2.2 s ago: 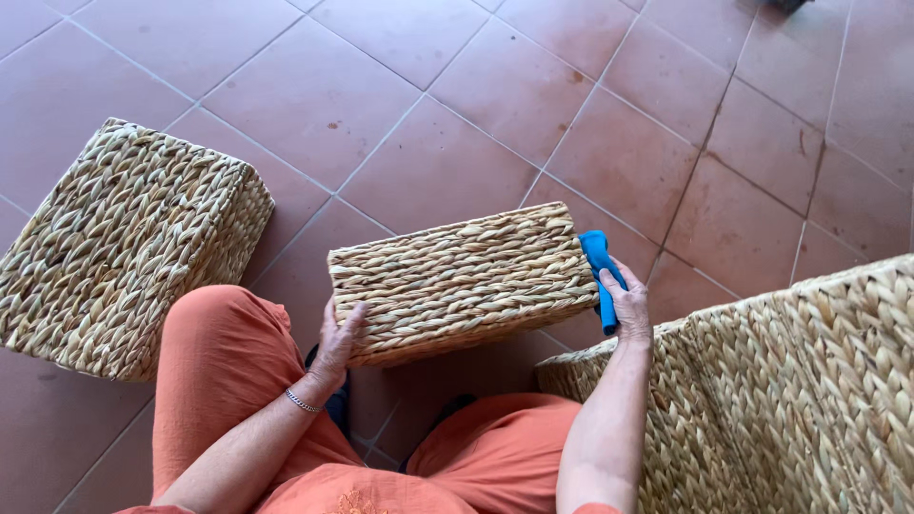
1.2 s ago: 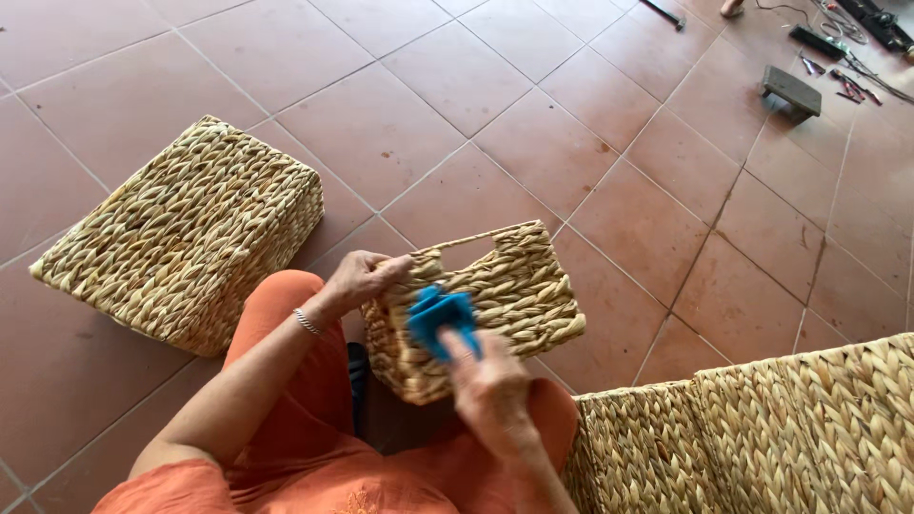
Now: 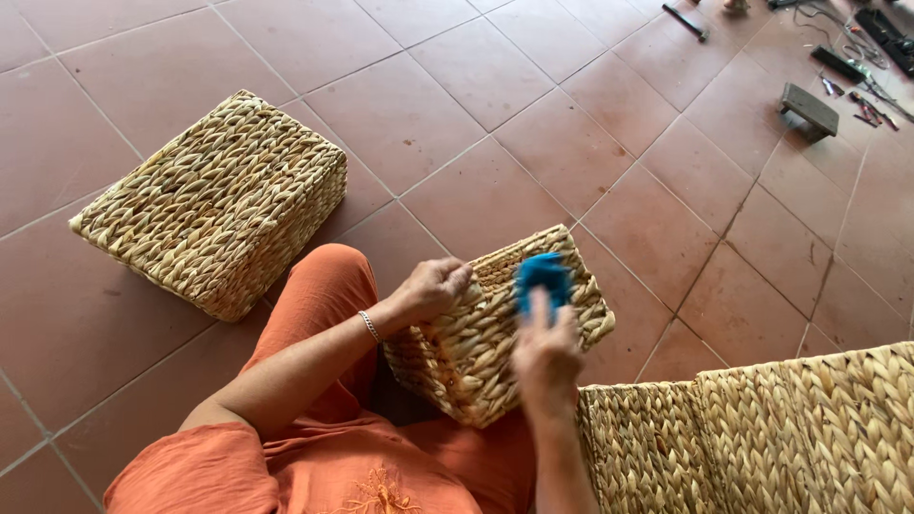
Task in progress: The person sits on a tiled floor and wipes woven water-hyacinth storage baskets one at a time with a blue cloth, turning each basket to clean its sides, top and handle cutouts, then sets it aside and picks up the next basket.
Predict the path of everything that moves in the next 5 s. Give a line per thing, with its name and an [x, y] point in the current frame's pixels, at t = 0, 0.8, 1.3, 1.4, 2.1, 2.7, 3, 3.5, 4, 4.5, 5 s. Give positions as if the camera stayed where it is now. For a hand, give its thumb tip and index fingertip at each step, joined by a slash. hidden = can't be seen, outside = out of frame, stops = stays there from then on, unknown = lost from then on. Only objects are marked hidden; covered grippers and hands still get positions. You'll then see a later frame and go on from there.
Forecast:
small woven basket with handle cutouts: [493, 326] [507, 326] [493, 341] [490, 339] [493, 337] [492, 333] [493, 317] [488, 322] [499, 305] [485, 318] [480, 313]
blue cloth: [543, 286] [496, 315] [620, 274] [604, 278] [616, 263] [605, 262] [519, 272] [593, 254] [444, 313] [566, 252] [582, 255]
left hand: [468, 269]/[468, 278] [481, 271]/[479, 284] [490, 291]/[485, 297] [488, 286]/[484, 295] [486, 282]/[480, 290] [484, 274]/[478, 283] [467, 256]/[461, 269] [471, 264]/[462, 278] [452, 256]/[450, 272] [467, 255]/[460, 269] [466, 252]/[459, 270]
right hand: [529, 322]/[544, 293] [487, 360]/[495, 328] [595, 290]/[625, 271] [573, 298]/[601, 277] [588, 279]/[617, 258] [581, 279]/[608, 260] [502, 307]/[517, 279] [570, 273]/[592, 249] [453, 349]/[446, 320] [540, 275]/[562, 246] [562, 276]/[579, 249]

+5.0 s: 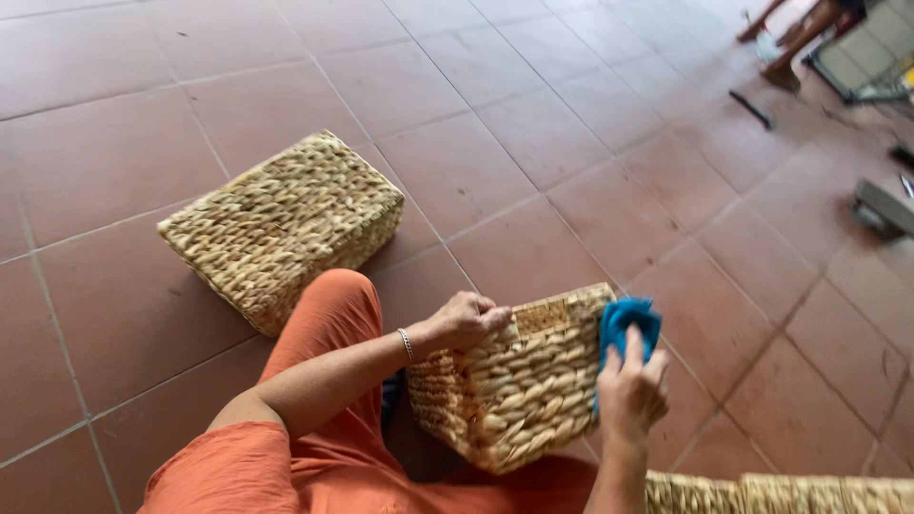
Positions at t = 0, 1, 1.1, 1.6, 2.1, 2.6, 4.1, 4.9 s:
small woven basket with handle cutouts: [514, 374] [523, 381] [533, 378] [534, 394] [573, 395] [541, 363] [539, 370] [530, 368]
blue cloth: [628, 331] [591, 376] [507, 406] [666, 409] [699, 441] [574, 410] [522, 366] [575, 369]
left hand: [509, 309]/[498, 326] [475, 323]/[464, 339] [477, 322]/[471, 335] [484, 341]/[471, 358] [486, 352]/[469, 354] [428, 365]/[427, 366] [452, 352]/[446, 361] [516, 317]/[517, 317]
right hand: [605, 349]/[626, 324] [567, 402]/[588, 382] [499, 448]/[507, 417] [671, 410]/[692, 399] [698, 465]/[712, 449] [555, 432]/[576, 412] [524, 387]/[523, 369] [549, 392]/[574, 367]

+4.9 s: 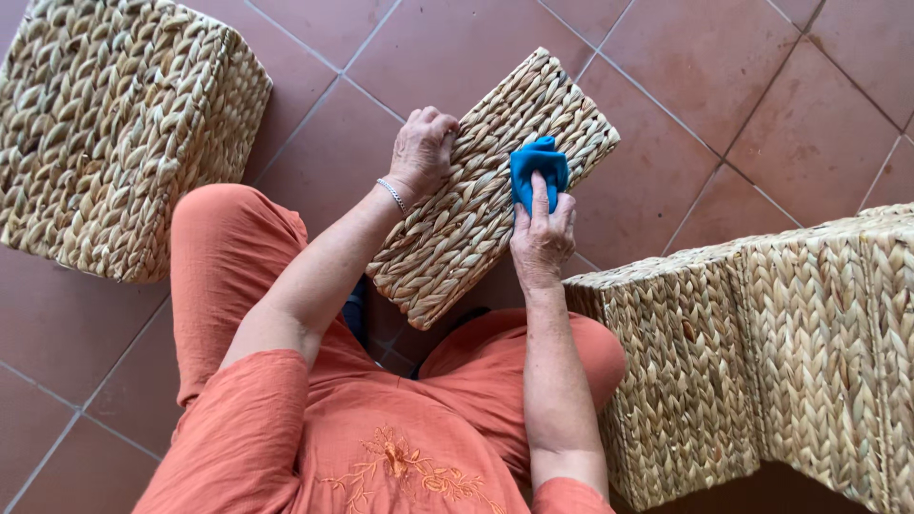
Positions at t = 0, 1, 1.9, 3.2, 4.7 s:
small woven basket with handle cutouts: [488, 188] [486, 191] [484, 196] [492, 190] [472, 176]
blue cloth: [538, 173] [535, 159] [571, 131] [536, 140] [462, 139]
left hand: [455, 132]/[456, 131] [471, 112]/[462, 113] [384, 198]/[382, 203] [391, 191]/[384, 211] [378, 145]/[379, 159]
right hand: [516, 209]/[536, 173] [517, 192]/[536, 157] [552, 153]/[567, 119] [526, 161]/[534, 130] [458, 168]/[457, 135]

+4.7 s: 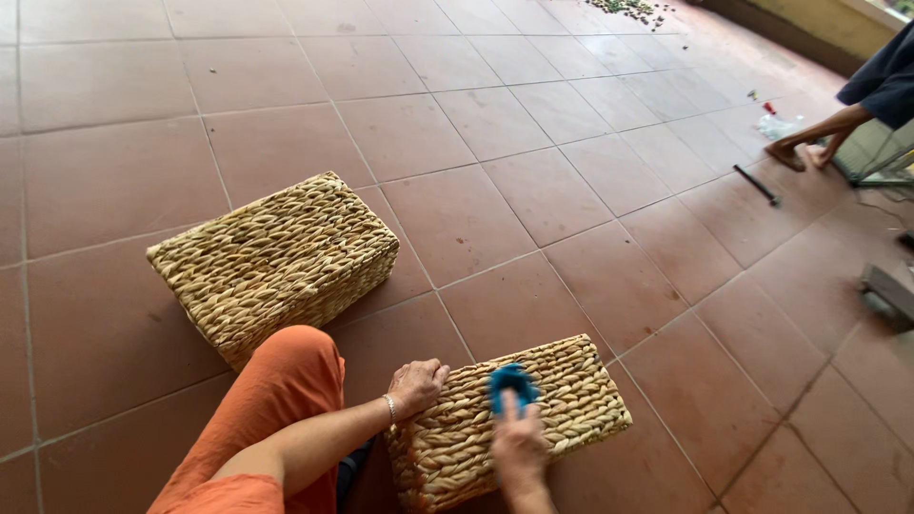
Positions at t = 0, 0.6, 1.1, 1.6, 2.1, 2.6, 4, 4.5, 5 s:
small woven basket with handle cutouts: [507, 421] [508, 440] [516, 437] [528, 446] [516, 467] [521, 459] [514, 438] [501, 433] [513, 439]
blue cloth: [511, 390] [585, 444] [497, 445] [447, 498] [579, 473] [535, 422] [482, 472] [599, 464] [584, 491]
left hand: [450, 365]/[442, 374] [471, 410]/[462, 429] [465, 401]/[455, 405] [442, 419]/[438, 419] [452, 445]/[453, 440] [444, 423]/[441, 430] [431, 406]/[418, 419] [447, 386]/[439, 389] [524, 368]/[504, 390]
right hand: [500, 410]/[508, 385] [571, 434]/[604, 418] [497, 457]/[500, 428] outside/[442, 494] [555, 474]/[582, 454] [525, 427]/[530, 411] [485, 501]/[480, 476] [595, 461]/[626, 455] [593, 471]/[611, 464]

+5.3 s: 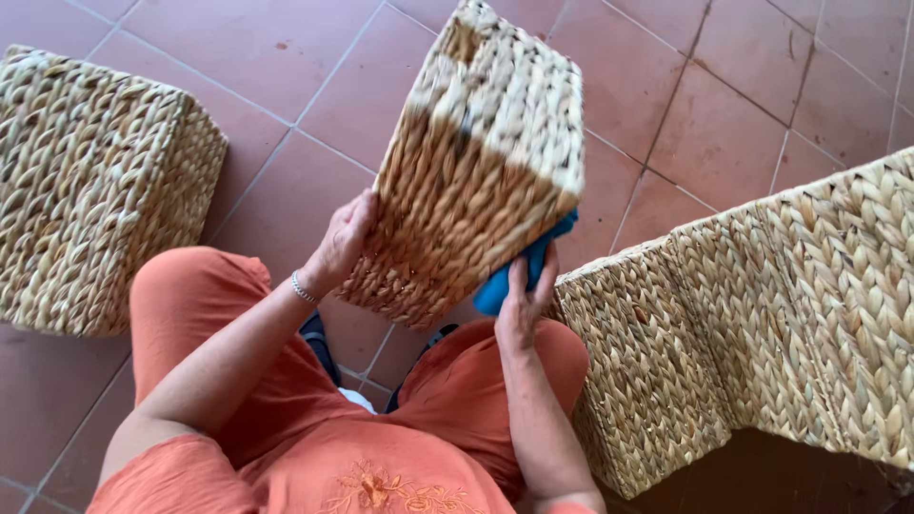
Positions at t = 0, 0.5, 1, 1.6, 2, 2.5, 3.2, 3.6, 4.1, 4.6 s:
small woven basket with handle cutouts: [468, 164] [417, 238] [421, 244] [426, 206] [398, 212] [418, 204] [428, 213] [419, 241] [434, 228] [427, 241]
blue cloth: [521, 266] [554, 273] [467, 133] [388, 238] [463, 69] [431, 166] [400, 253] [510, 115] [393, 308] [456, 154]
left hand: [367, 197]/[391, 202] [337, 240]/[354, 240] [366, 242]/[381, 249] [363, 196]/[377, 212] [360, 186]/[371, 200] [365, 187]/[382, 202] [371, 196]/[380, 215] [357, 231]/[369, 249] [346, 253]/[357, 272] [341, 253]/[357, 270]
right hand: [522, 259]/[548, 236] [540, 295]/[568, 268] [470, 168]/[472, 134] [407, 269]/[388, 241] [452, 103]/[459, 67] [444, 201]/[427, 158] [419, 292]/[397, 260] [496, 146]/[508, 107] [422, 340]/[399, 317] [447, 192]/[451, 156]

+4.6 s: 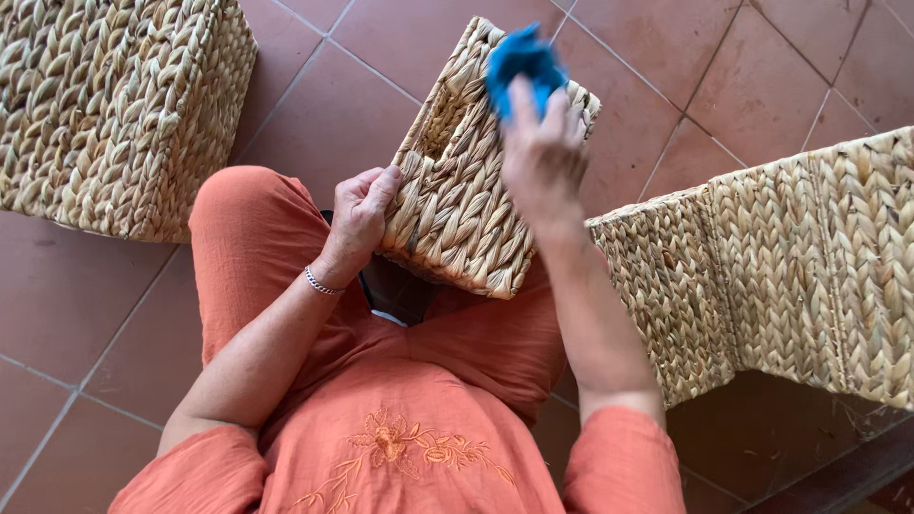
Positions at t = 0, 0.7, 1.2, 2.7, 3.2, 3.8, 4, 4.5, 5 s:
small woven basket with handle cutouts: [483, 164] [477, 162] [488, 166] [485, 162] [476, 169] [487, 179] [478, 170] [493, 173] [489, 193]
blue cloth: [524, 71] [559, 33] [486, 199] [458, 271] [555, 55] [505, 83] [558, 50] [513, 193] [521, 172]
left hand: [392, 171]/[406, 191] [396, 171]/[407, 188] [386, 189]/[372, 156] [408, 199]/[374, 138] [410, 169]/[412, 157] [403, 175]/[414, 177] [406, 171]/[415, 174] [415, 182]/[400, 137] [506, 305]/[531, 288]
right hand: [507, 114]/[519, 73] [545, 54]/[566, 11] [501, 234]/[491, 210] [484, 300]/[454, 270] [537, 66]/[554, 21] [501, 121]/[504, 90] [541, 65]/[561, 15] [512, 236]/[514, 199] [505, 215]/[522, 176]

